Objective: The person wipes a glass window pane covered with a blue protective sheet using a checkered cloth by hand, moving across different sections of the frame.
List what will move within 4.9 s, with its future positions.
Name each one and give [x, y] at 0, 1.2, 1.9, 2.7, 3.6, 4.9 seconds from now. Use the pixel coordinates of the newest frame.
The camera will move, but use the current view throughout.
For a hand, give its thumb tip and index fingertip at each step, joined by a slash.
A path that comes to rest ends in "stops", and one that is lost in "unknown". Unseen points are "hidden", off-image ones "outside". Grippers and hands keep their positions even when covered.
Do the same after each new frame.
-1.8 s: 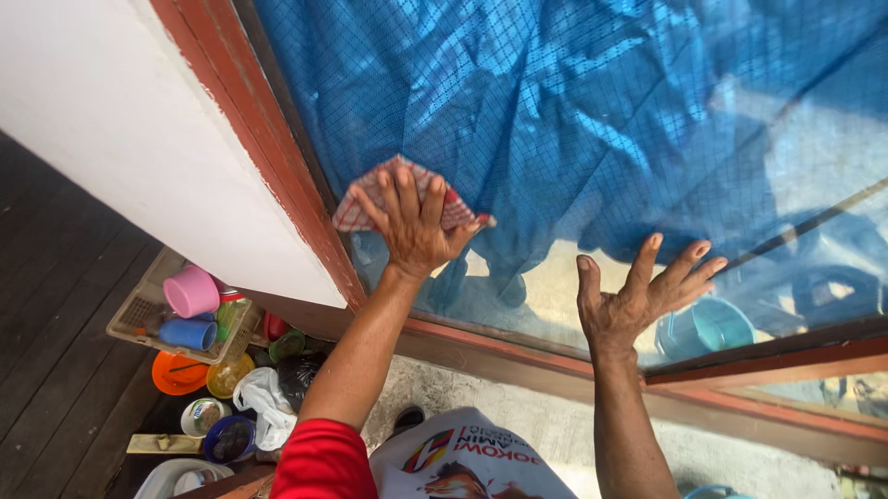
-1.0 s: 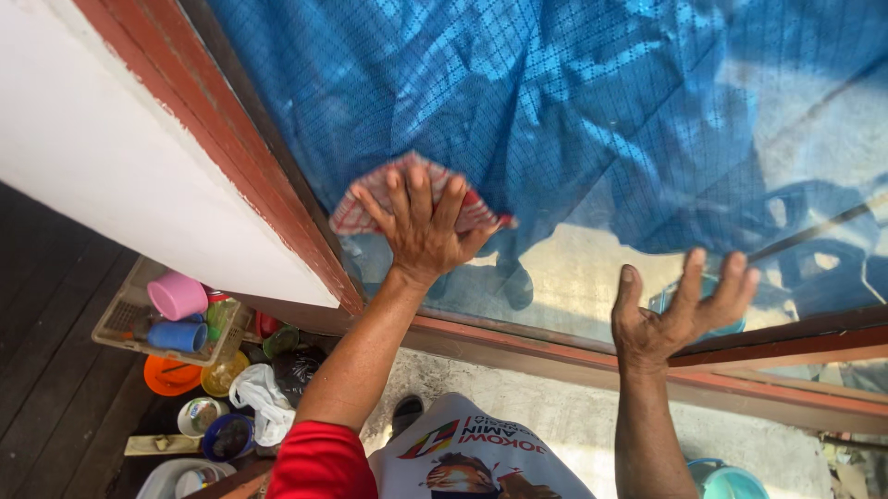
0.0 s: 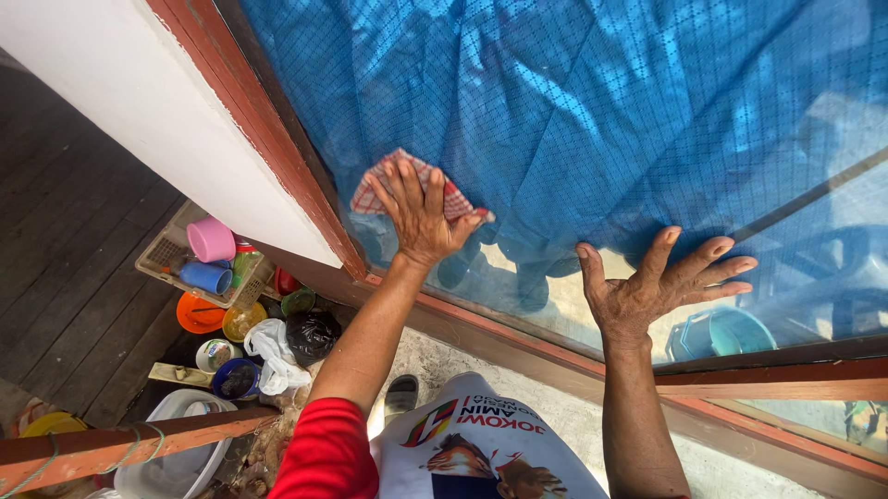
red and white checkered cloth: [412, 190] [426, 170] [443, 217] [447, 196] [464, 186] [474, 202]
left hand: [486, 219]/[434, 174] [506, 202]/[467, 156] [502, 239]/[476, 206] [510, 222]/[484, 180] [532, 215]/[496, 169] [533, 229]/[515, 189]
right hand: [580, 253]/[673, 231] [575, 255]/[658, 233] [576, 252]/[663, 234] [622, 254]/[702, 233] [611, 262]/[667, 230] [611, 252]/[688, 226]

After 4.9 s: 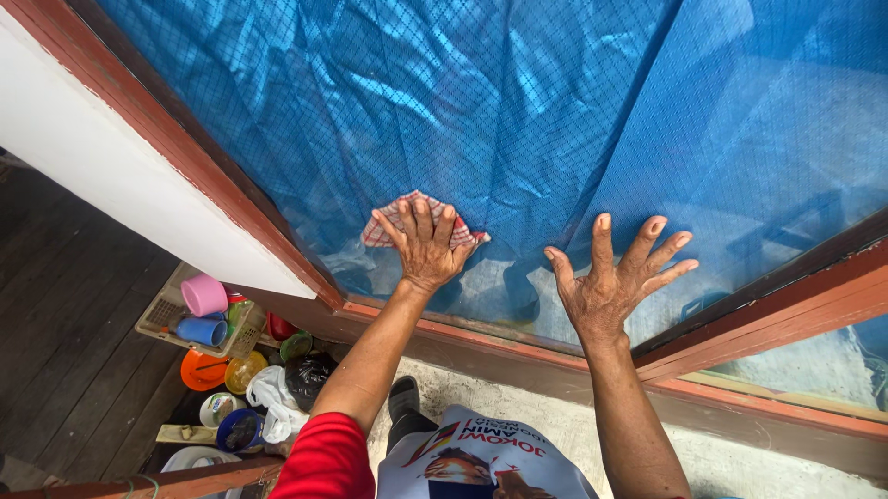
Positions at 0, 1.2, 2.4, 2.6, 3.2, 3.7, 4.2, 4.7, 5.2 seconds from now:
red and white checkered cloth: [419, 225] [376, 94] [392, 161] [425, 221] [471, 138] [466, 236] [483, 147] [469, 243] [519, 135]
left hand: [481, 241]/[450, 208] [442, 101]/[380, 45] [438, 153]/[381, 120] [482, 226]/[438, 198] [546, 163]/[499, 112] [525, 252]/[490, 221] [559, 154]/[509, 97] [522, 257]/[493, 225] [594, 162]/[564, 100]
right hand: [546, 252]/[600, 218] [549, 256]/[597, 220] [554, 260]/[605, 227] [551, 257]/[605, 225] [558, 263]/[609, 231] [560, 261]/[607, 228] [582, 256]/[633, 233] [585, 262]/[643, 234] [586, 261]/[647, 237]

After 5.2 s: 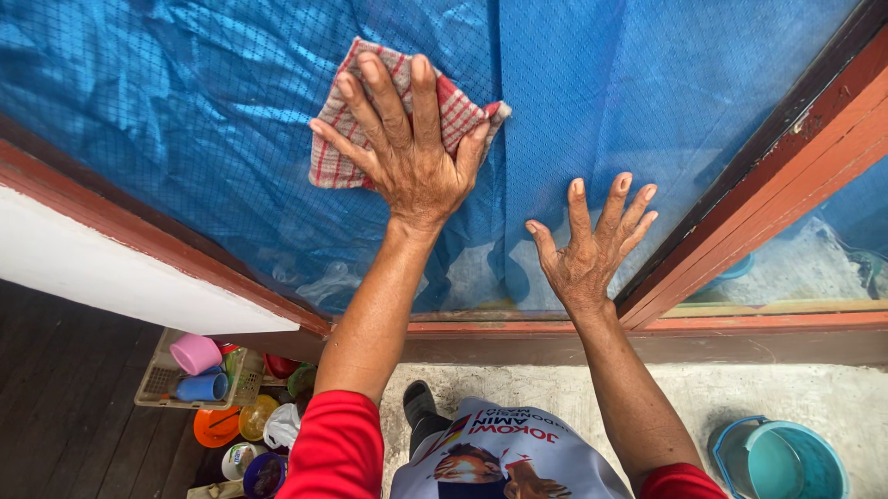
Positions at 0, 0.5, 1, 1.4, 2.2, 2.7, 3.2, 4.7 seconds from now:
red and white checkered cloth: [397, 119] [435, 233] [424, 123] [440, 236] [492, 173] [532, 91] [494, 235] [586, 155]
left hand: [487, 125]/[420, 71] [497, 241]/[460, 213] [510, 139]/[461, 88] [504, 240]/[472, 215] [492, 228]/[459, 140] [397, 190]/[377, 153] [402, 198]/[380, 163] [417, 205]/[386, 169]
right hand: [529, 225]/[574, 184] [528, 227]/[573, 189] [529, 225]/[576, 189] [527, 232]/[574, 193] [524, 230]/[525, 208] [438, 119]/[477, 61] [436, 238]/[461, 211] [524, 155]/[601, 124]

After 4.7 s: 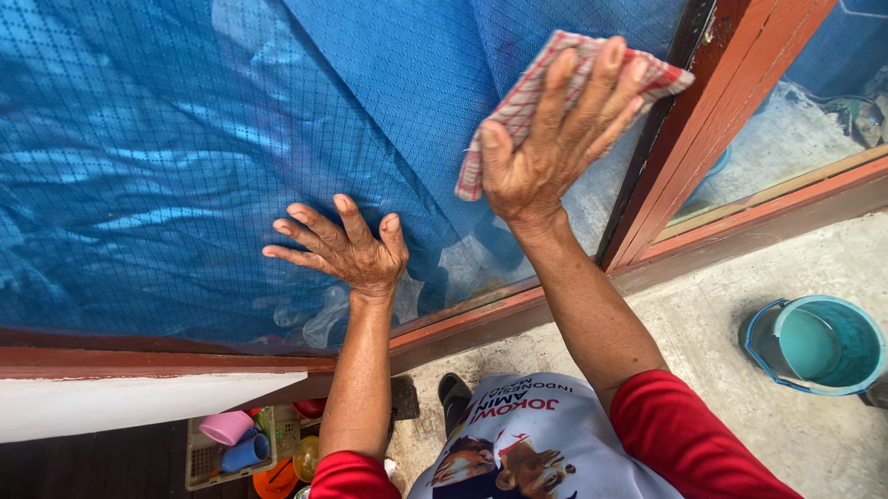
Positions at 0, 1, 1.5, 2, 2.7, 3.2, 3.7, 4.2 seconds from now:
red and white checkered cloth: [558, 104] [595, 95] [583, 183] [568, 70] [581, 63] [591, 86] [587, 66] [601, 76]
left hand: [390, 223]/[341, 201] [383, 223]/[332, 205] [380, 225]/[327, 207] [406, 230]/[361, 207] [444, 218]/[415, 190] [446, 218]/[415, 191] unknown
right hand: [487, 129]/[564, 61] [506, 132]/[567, 61] [527, 197]/[569, 161] [482, 91]/[525, 7] [509, 84]/[557, 9] [535, 101]/[619, 37] [498, 106]/[608, 19] [513, 114]/[617, 36]

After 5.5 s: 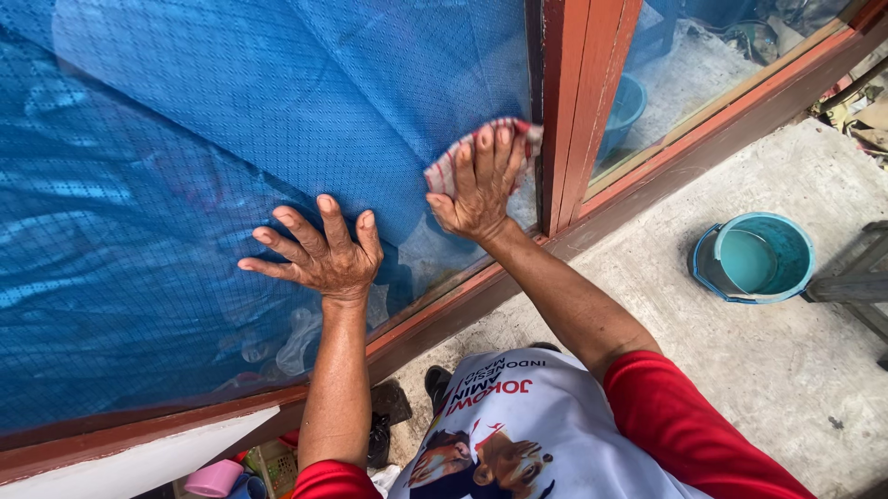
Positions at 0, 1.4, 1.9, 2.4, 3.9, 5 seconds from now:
red and white checkered cloth: [480, 158] [439, 84] [434, 148] [441, 191] [362, 115] [402, 207]
left hand: [367, 217]/[323, 197] [367, 216]/[326, 193] [367, 212]/[329, 191] [362, 221]/[331, 199] [333, 240]/[295, 230] [331, 239]/[291, 228]
right hand: [430, 198]/[466, 148] [396, 155]/[414, 72] [388, 193]/[394, 134] [411, 226]/[412, 188] [311, 173]/[309, 95] [371, 243]/[371, 201]

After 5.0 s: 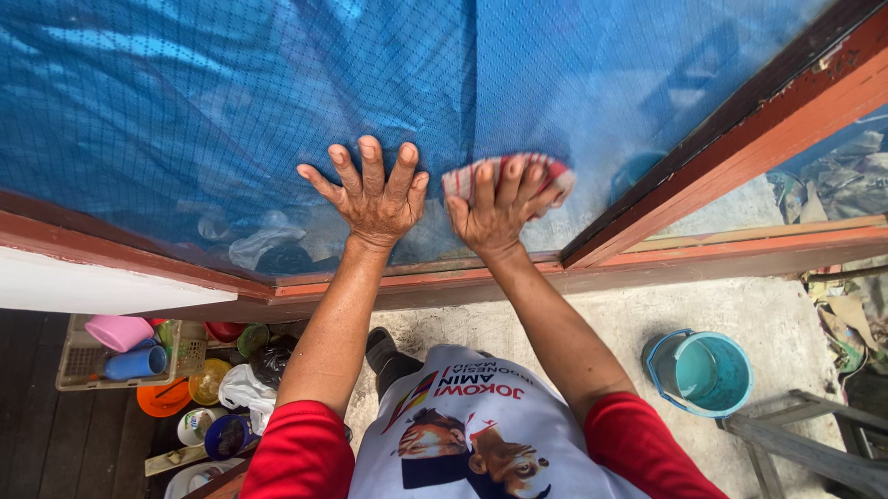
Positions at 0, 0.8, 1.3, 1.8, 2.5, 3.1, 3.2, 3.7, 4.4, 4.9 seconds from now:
red and white checkered cloth: [506, 182] [448, 158] [427, 88] [400, 112] [372, 32] [374, 163] [366, 128] [378, 101] [400, 57] [398, 206]
left hand: [423, 176]/[408, 147] [322, 173]/[288, 147] [319, 172]/[291, 141] [317, 171]/[289, 141] [313, 159]/[284, 135] [320, 167]/[289, 142] [323, 168]/[295, 144] [281, 172]/[248, 145] [290, 173]/[258, 150] [283, 183]/[249, 162]
right hand: [453, 198]/[488, 162] [401, 171]/[429, 141] [380, 113]/[416, 57] [365, 137]/[391, 88] [337, 61]/outside [347, 177]/[361, 148] [338, 142]/[352, 105] [349, 111]/[394, 68] [366, 49]/outside [376, 204]/[406, 185]

